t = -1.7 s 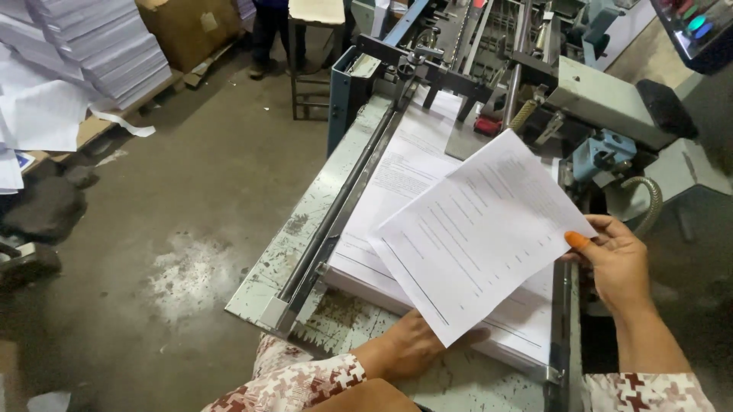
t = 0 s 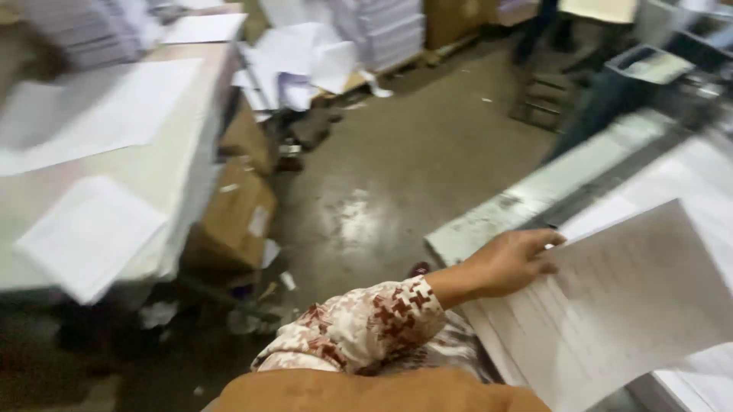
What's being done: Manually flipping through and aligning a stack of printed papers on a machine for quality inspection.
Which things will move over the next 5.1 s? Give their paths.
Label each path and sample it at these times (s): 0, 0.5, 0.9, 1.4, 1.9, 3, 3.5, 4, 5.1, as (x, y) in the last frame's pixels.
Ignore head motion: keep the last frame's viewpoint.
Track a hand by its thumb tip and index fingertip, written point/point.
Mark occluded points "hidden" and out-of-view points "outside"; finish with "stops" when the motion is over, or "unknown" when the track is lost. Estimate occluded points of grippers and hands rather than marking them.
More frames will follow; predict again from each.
small printed paper booklet: (601, 307) (211, 159) (137, 218) hidden hidden hidden hidden hidden hidden
left hand: (548, 269)/(557, 242) (171, 182)/(150, 181) (99, 241)/(57, 237) (433, 243)/(459, 228) (620, 394)/(676, 382) (627, 407)/(683, 411) outside/(681, 410) (616, 398)/(670, 397) (614, 407)/(680, 411)

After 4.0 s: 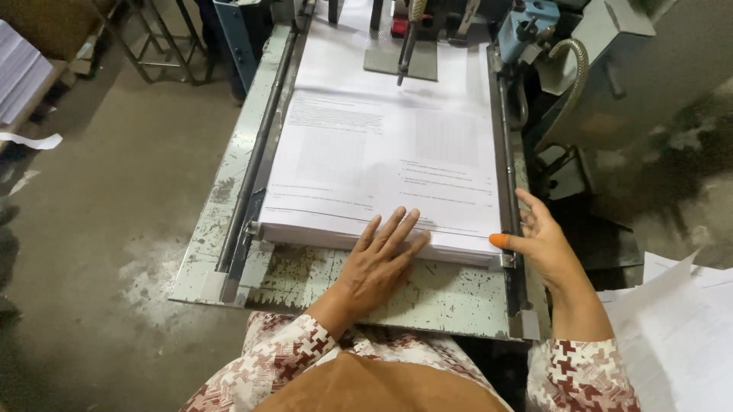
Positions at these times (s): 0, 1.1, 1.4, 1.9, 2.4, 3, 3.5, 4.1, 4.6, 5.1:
large printed paper sheet: hidden hidden hidden hidden hidden hidden hidden hidden (388, 137) (389, 110)
left hand: (410, 263)/(429, 236) (413, 272)/(437, 241) (418, 270)/(434, 241) (423, 279)/(440, 243) (418, 272)/(436, 241) (421, 273)/(438, 240) (424, 277)/(438, 242) stops
right hand: (493, 241)/(521, 190) (485, 236)/(523, 190) (490, 236)/(525, 191) (485, 237)/(526, 192) (490, 241)/(524, 194) (492, 240)/(525, 194) (482, 236)/(522, 192) (482, 237)/(522, 193) (479, 235)/(521, 192) (490, 241)/(527, 193)

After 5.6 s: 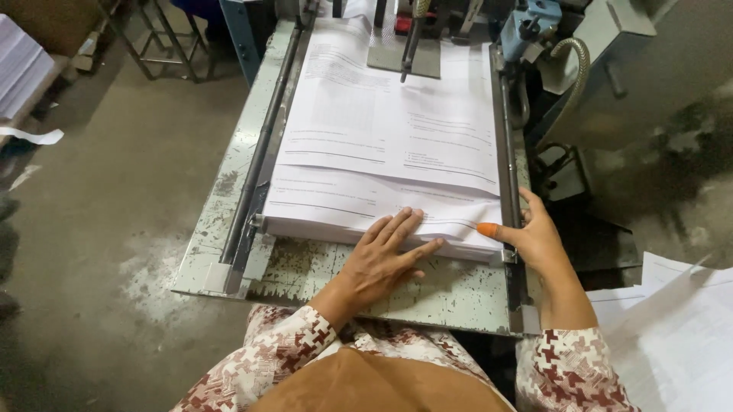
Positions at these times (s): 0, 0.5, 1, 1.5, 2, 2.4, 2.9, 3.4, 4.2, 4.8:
large printed paper sheet: (393, 105) (397, 95) (396, 112) (398, 90) (400, 85) (397, 78) hidden hidden hidden hidden
large printed paper sheet: hidden hidden hidden hidden hidden hidden (382, 111) (382, 111) (397, 91) hidden
left hand: (427, 276)/(442, 240) (422, 268)/(435, 237) (393, 259)/(436, 235) (402, 257)/(434, 234) (402, 254)/(436, 234) (398, 256)/(436, 234) (403, 260)/(434, 235) (397, 258)/(436, 232) (390, 254)/(437, 234) (398, 255)/(438, 234)
right hand: (482, 228)/(524, 189) (462, 182)/(457, 166) (460, 201)/(448, 193) (456, 208)/(451, 189) (445, 161)/(437, 153) (446, 159)/(436, 156) (474, 198)/(476, 175) (493, 215)/(498, 193) (445, 177)/(437, 180) (442, 175)/(440, 164)

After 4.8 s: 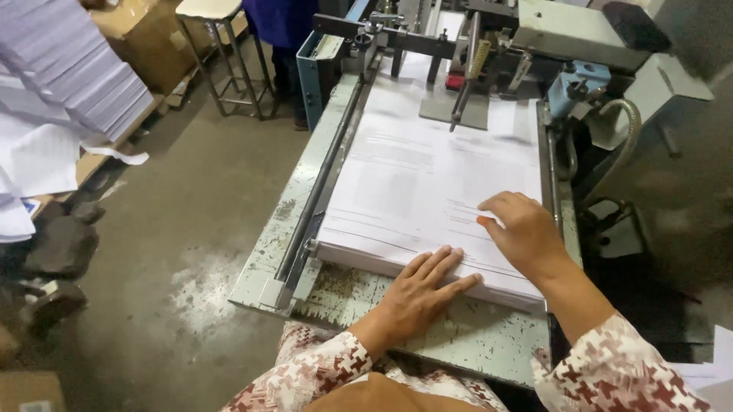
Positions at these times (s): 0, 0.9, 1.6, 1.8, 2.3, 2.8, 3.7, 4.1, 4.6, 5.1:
left hand: (435, 295)/(477, 278) (452, 300)/(472, 276) (449, 294)/(471, 271) (453, 300)/(476, 275) (451, 295)/(471, 273) (451, 296)/(471, 271) (450, 295)/(467, 275) stops
right hand: (484, 221)/(482, 211) (510, 270)/(557, 229) (517, 285)/(560, 238) (512, 278)/(560, 235) (520, 278)/(562, 237) (522, 285)/(565, 240) (523, 281)/(564, 242) (530, 284)/(569, 240) (519, 263)/(520, 234) (481, 257)/(481, 218)

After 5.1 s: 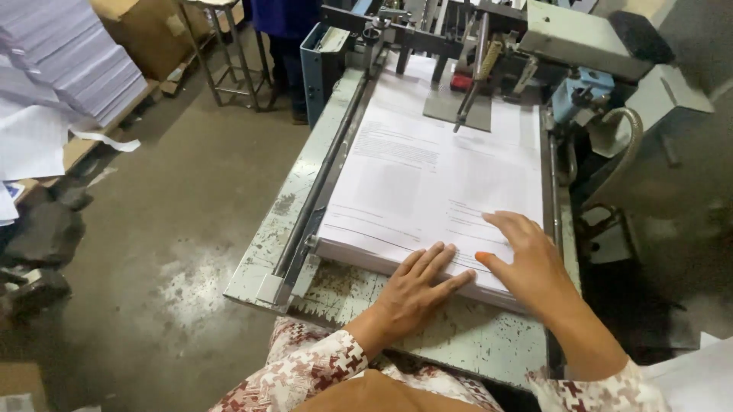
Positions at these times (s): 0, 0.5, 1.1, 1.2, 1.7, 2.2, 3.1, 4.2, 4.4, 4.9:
large printed paper sheet: hidden (444, 171) (449, 148) (449, 148) (449, 148) (446, 154) hidden hidden hidden hidden
left hand: (445, 292)/(470, 272) (449, 303)/(474, 279) (448, 295)/(469, 271) (448, 294)/(469, 271) (449, 298)/(470, 270) (448, 295)/(470, 271) (428, 288)/(468, 270) (451, 298)/(470, 271) (454, 305)/(473, 275) (457, 313)/(475, 282)
right hand: (483, 257)/(485, 218) (515, 279)/(563, 238) (525, 289)/(563, 247) (526, 293)/(564, 248) (525, 278)/(553, 241) (490, 224)/(484, 228) (525, 277)/(539, 238) (532, 293)/(562, 246) (526, 289)/(560, 246) (525, 286)/(560, 246)

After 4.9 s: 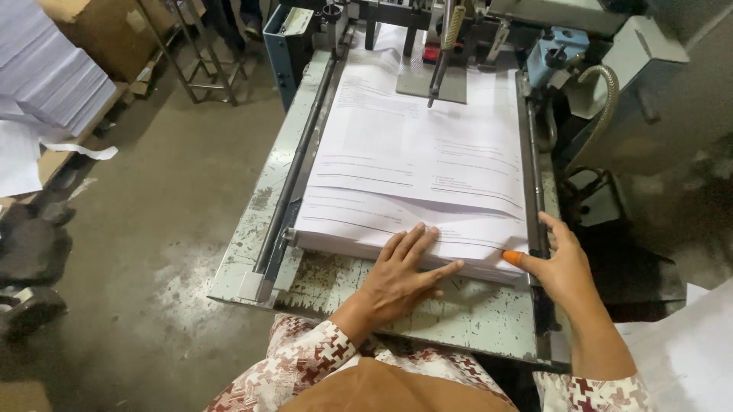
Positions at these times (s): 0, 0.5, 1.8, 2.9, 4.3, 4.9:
left hand: (444, 293)/(460, 261) (439, 286)/(448, 256) (423, 274)/(452, 249) (436, 280)/(458, 258) stops
right hand: (510, 259)/(542, 215) (479, 209)/(478, 185) (498, 256)/(495, 235) (486, 240)/(523, 198) (501, 252)/(538, 208) (509, 258)/(541, 212)

